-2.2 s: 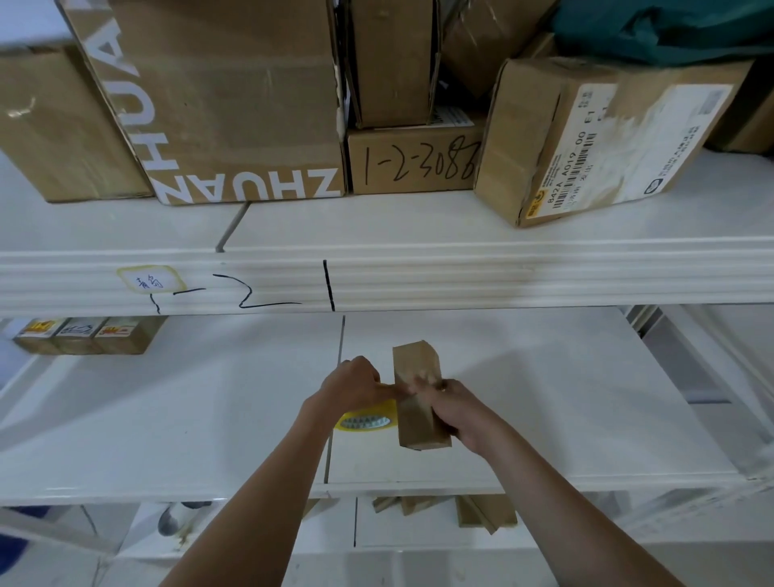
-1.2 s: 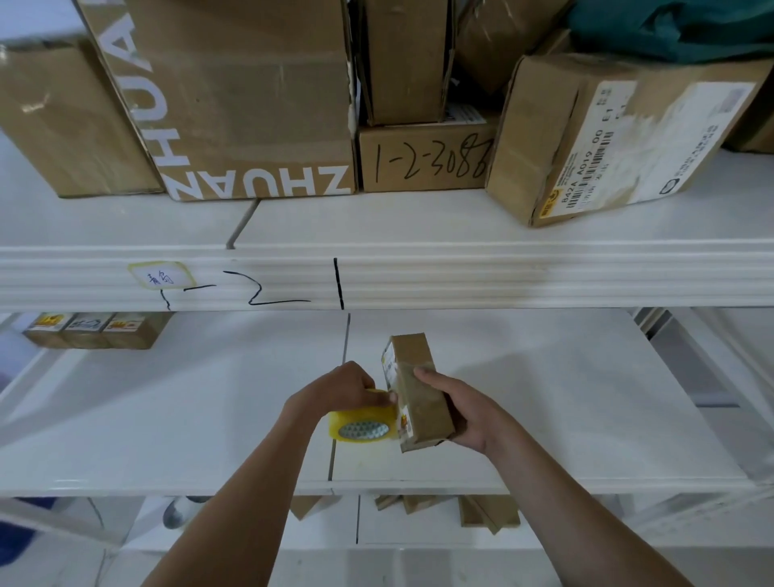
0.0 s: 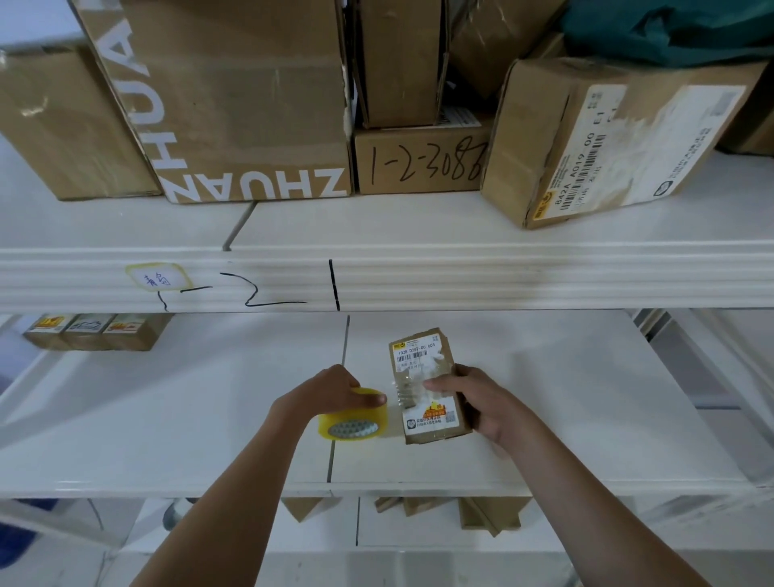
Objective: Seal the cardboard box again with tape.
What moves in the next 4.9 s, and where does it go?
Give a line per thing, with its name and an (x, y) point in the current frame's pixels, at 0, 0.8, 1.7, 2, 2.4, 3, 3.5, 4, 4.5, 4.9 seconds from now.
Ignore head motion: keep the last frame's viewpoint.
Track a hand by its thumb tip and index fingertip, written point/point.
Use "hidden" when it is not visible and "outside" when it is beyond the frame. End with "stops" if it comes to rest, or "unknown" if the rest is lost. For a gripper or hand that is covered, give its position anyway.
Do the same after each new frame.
small cardboard box with shipping label: (428, 386) (425, 395) (418, 392) (419, 391) (438, 407) (438, 398) (436, 424) (431, 434) (423, 430) (423, 430)
yellow tape roll: (353, 418) (368, 411) (371, 424) (366, 423) (376, 425) (361, 420) (362, 434) (369, 435) (356, 431) (361, 431)
left hand: (386, 396)/(349, 408) (404, 398)/(372, 405) (396, 396)/(361, 408) (406, 389)/(366, 404) (391, 398)/(374, 412) (406, 397)/(369, 408) (407, 425)/(363, 417) (409, 429)/(369, 410) (384, 412)/(364, 417) (394, 408)/(368, 416)
right hand: (421, 392)/(418, 381) (396, 381)/(427, 385) (412, 386)/(416, 378) (412, 372)/(406, 388) (426, 399)/(430, 399) (441, 384)/(429, 391) (428, 419)/(439, 423) (429, 425)/(445, 435) (471, 408)/(491, 410) (493, 429)/(499, 430)

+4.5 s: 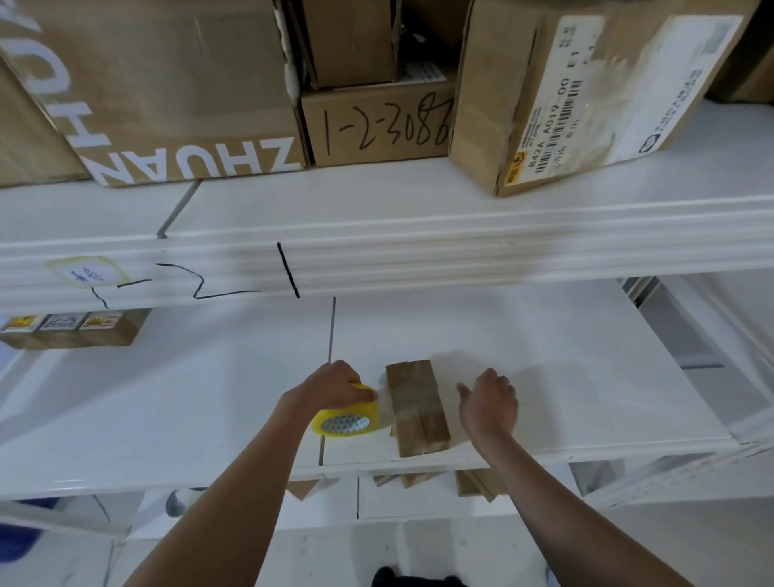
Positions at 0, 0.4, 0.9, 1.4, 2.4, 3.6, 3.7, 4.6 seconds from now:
yellow tape roll: (346, 414) (350, 414) (350, 415) (350, 416) (355, 415) (331, 430) (332, 432) (369, 454)
small pink box cutter: (484, 408) (479, 405) (404, 387) (393, 397) (410, 388) (411, 383) (417, 375) hidden
left hand: (373, 393)/(354, 399) (383, 389)/(357, 398) (375, 390)/(358, 396) (372, 390)/(356, 399) (381, 390)/(380, 390) (351, 386)/(348, 388) (355, 390)/(352, 393) (370, 409)/(371, 413)
right hand: (461, 384)/(480, 385) (484, 403)/(489, 404) (408, 383)/(403, 396) (392, 390)/(395, 401) (411, 386)/(411, 386) (415, 381)/(415, 383) (419, 373)/(419, 374) (378, 409)/(385, 403)

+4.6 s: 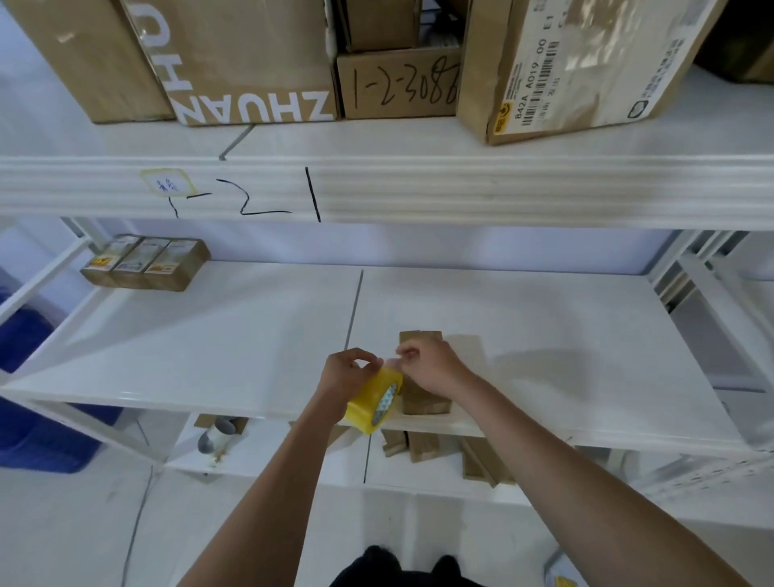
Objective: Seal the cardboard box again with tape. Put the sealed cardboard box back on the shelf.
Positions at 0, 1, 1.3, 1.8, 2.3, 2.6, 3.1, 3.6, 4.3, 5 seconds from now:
yellow tape roll: (374, 398) (347, 442) (348, 442) (345, 460) (351, 465) (356, 462) (359, 461) (356, 453) stops
left hand: (380, 363)/(380, 365) (338, 452)/(342, 411) (341, 447)/(342, 408) (345, 429)/(322, 411) (351, 437)/(342, 432) (353, 433)/(346, 435) (355, 430)/(349, 435) (334, 396)/(327, 420) (406, 369)/(403, 381) (401, 373)/(402, 382)
right hand: (386, 361)/(394, 359) (353, 405)/(356, 401) (361, 401)/(350, 408) (369, 405)/(359, 405) (364, 396)/(357, 399) (367, 389)/(358, 393) (369, 384)/(356, 361) (392, 344)/(395, 338) (427, 367)/(447, 365) (426, 367)/(446, 363)

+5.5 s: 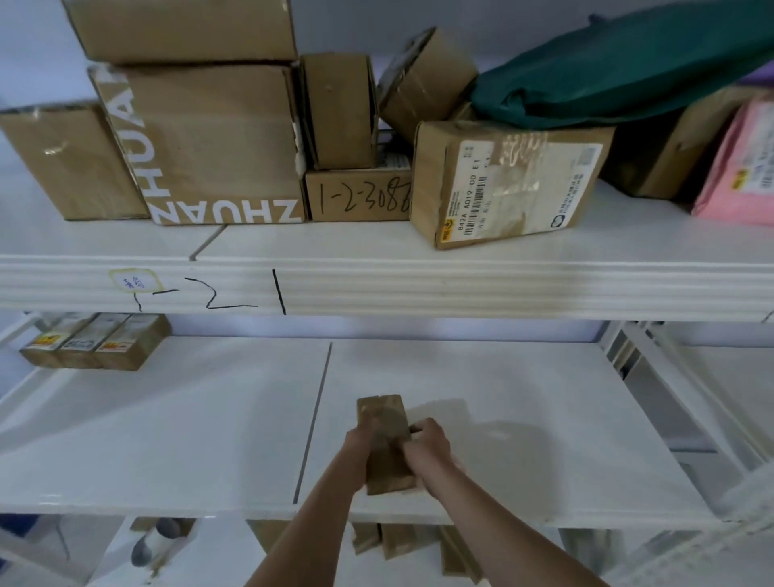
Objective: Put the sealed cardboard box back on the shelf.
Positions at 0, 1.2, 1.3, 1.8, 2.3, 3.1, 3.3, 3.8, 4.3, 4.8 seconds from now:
small cardboard box with shipping label: (387, 443) (372, 404) (373, 398) (394, 406) (399, 412) (406, 409) (405, 410) (417, 429) (415, 416) (404, 416)
left hand: (377, 412)/(382, 437) (351, 382)/(371, 382) (344, 380)/(370, 382) (357, 392)/(378, 391) (392, 376)/(385, 396) (413, 409)/(389, 395) (400, 411)/(398, 396) (410, 388)/(405, 402) (418, 403)/(416, 396) (404, 400)/(399, 397)
right hand: (398, 434)/(404, 429) (390, 378)/(372, 393) (392, 371)/(376, 384) (411, 387)/(391, 396) (402, 390)/(398, 396) (425, 385)/(433, 375) (414, 396)/(452, 363) (432, 401)/(429, 392) (423, 395)/(429, 392) (412, 399)/(405, 414)

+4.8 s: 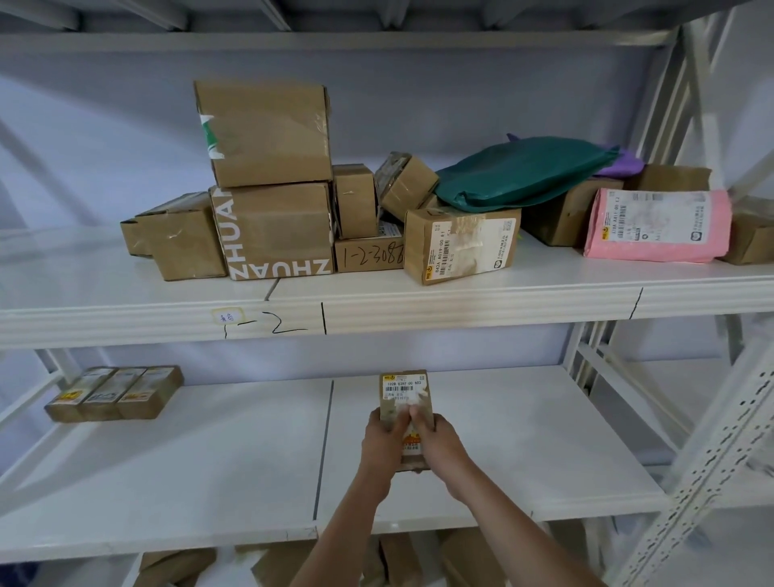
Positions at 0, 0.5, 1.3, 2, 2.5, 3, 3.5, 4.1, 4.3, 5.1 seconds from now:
small cardboard box with shipping label: (406, 419) (413, 403) (379, 439) (304, 477) (252, 479) (189, 428) (141, 418) (111, 424) (115, 418) (94, 423)
left hand: (406, 405)/(401, 407) (398, 390)/(393, 394) (359, 446)/(342, 422) (276, 479)/(256, 463) (218, 478)/(208, 462) (156, 422)/(167, 411) (111, 416)/(130, 405) (93, 424)/(102, 408) (99, 413)/(99, 405) (81, 402)/(94, 402)
right hand: (412, 402)/(407, 419) (424, 400)/(417, 390) (389, 426)/(381, 408) (306, 466)/(309, 431) (250, 469)/(258, 437) (187, 415)/(198, 396) (145, 404)/(153, 395) (115, 424)/(130, 400) (115, 411)/(144, 393) (106, 405)/(121, 411)

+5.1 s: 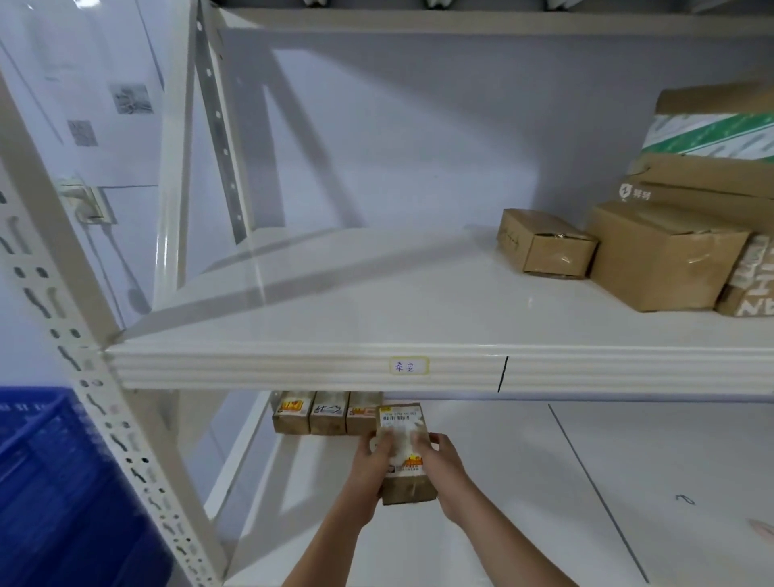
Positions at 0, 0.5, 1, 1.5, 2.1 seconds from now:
small cardboard box with shipping label: (404, 451) (429, 463) (415, 464) (407, 433) (399, 409)
left hand: (397, 429)/(393, 426) (441, 481)/(413, 440) (400, 490)/(400, 457) (393, 457)/(394, 427) (383, 441)/(386, 406)
right hand: (414, 432)/(417, 438) (438, 443)/(452, 456) (428, 483)/(429, 463) (414, 472)/(412, 434) (412, 447)/(404, 406)

